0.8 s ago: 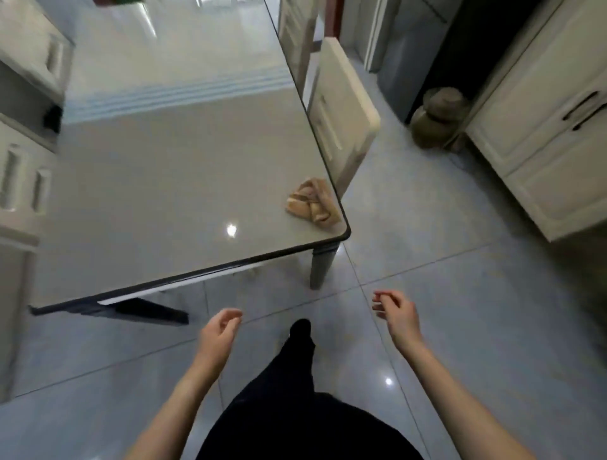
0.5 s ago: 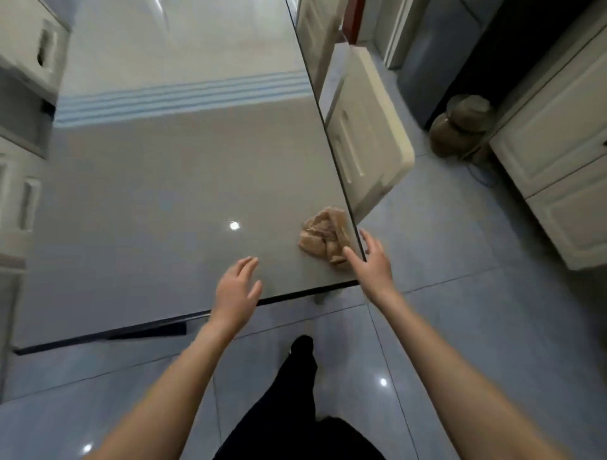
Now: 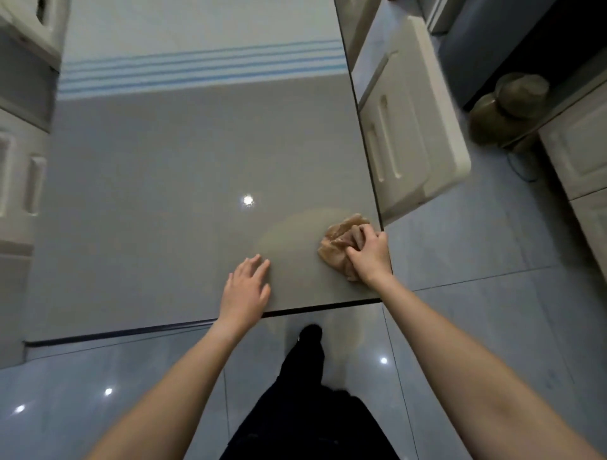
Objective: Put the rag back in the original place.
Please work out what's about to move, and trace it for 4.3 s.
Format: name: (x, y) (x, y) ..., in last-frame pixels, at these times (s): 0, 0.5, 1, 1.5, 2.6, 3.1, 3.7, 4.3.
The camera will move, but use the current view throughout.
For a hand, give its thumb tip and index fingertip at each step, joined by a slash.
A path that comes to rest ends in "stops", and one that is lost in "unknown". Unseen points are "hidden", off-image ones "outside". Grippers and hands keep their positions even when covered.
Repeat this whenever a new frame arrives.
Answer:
brown rag: (342, 245) (451, 339) outside outside outside outside outside outside
left hand: (264, 284)/(265, 261) (323, 277)/(328, 269) (427, 348)/(434, 346) (471, 280)/(474, 285) outside outside outside outside
right hand: (347, 249)/(355, 236) (467, 325)/(485, 322) outside outside outside outside outside outside

